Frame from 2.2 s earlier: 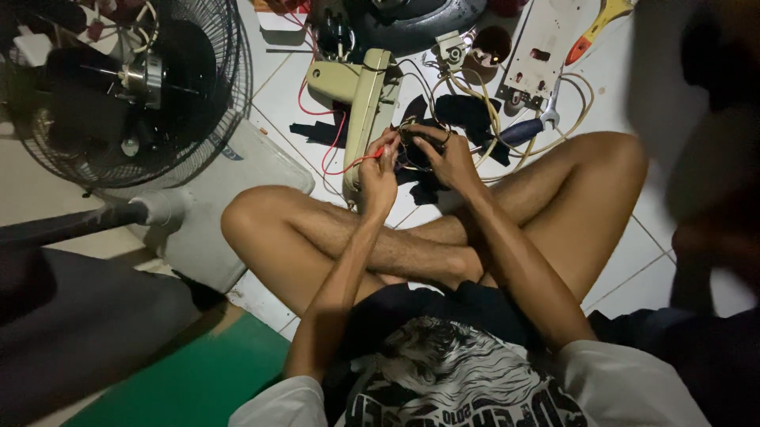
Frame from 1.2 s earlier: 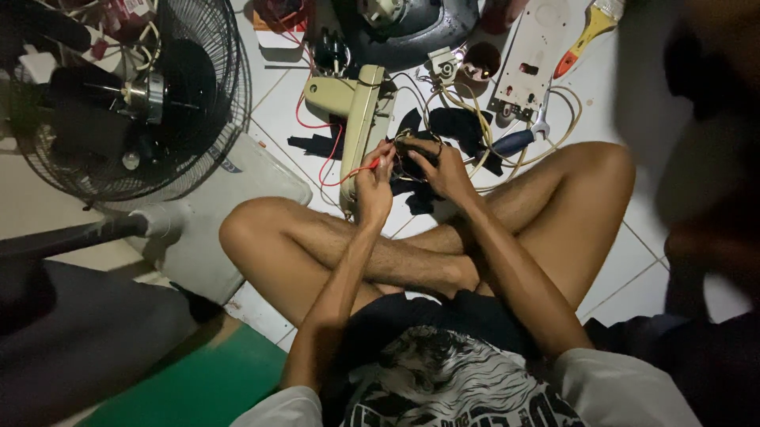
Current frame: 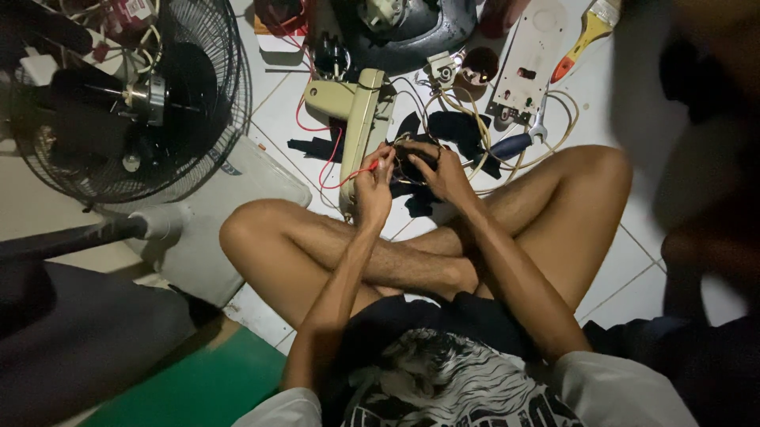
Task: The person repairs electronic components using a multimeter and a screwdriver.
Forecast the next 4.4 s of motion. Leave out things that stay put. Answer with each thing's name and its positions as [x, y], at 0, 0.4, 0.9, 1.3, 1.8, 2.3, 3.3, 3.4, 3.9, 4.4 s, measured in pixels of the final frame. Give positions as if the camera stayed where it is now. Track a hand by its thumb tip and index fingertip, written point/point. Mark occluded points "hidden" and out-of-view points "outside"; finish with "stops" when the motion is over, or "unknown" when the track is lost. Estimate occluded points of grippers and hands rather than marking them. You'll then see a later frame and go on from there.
right hand: [407, 156]/[400, 144] [406, 156]/[398, 146] [406, 158]/[403, 147] [410, 161]/[406, 148] [410, 160]/[403, 148] [409, 159]/[402, 147] [412, 157]/[409, 143] [411, 156]/[409, 145] [413, 174]/[406, 150] [414, 153]/[420, 141]

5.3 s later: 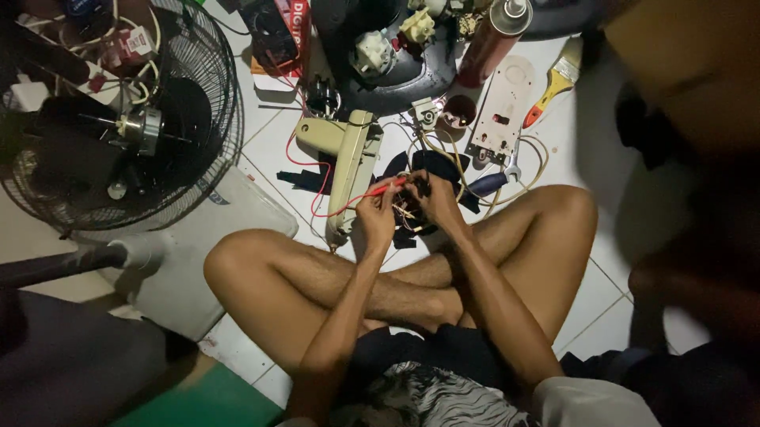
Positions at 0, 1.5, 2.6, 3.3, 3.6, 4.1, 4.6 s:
black multimeter probe: [419, 179] [425, 177] [439, 176] [438, 175] [439, 174] [438, 175] [440, 180]
right hand: [407, 186]/[407, 177] [417, 186]/[416, 174] [433, 169]/[432, 172] [435, 167]/[433, 169] [432, 166]/[430, 168] [431, 167]/[430, 170] [429, 176]/[421, 167]

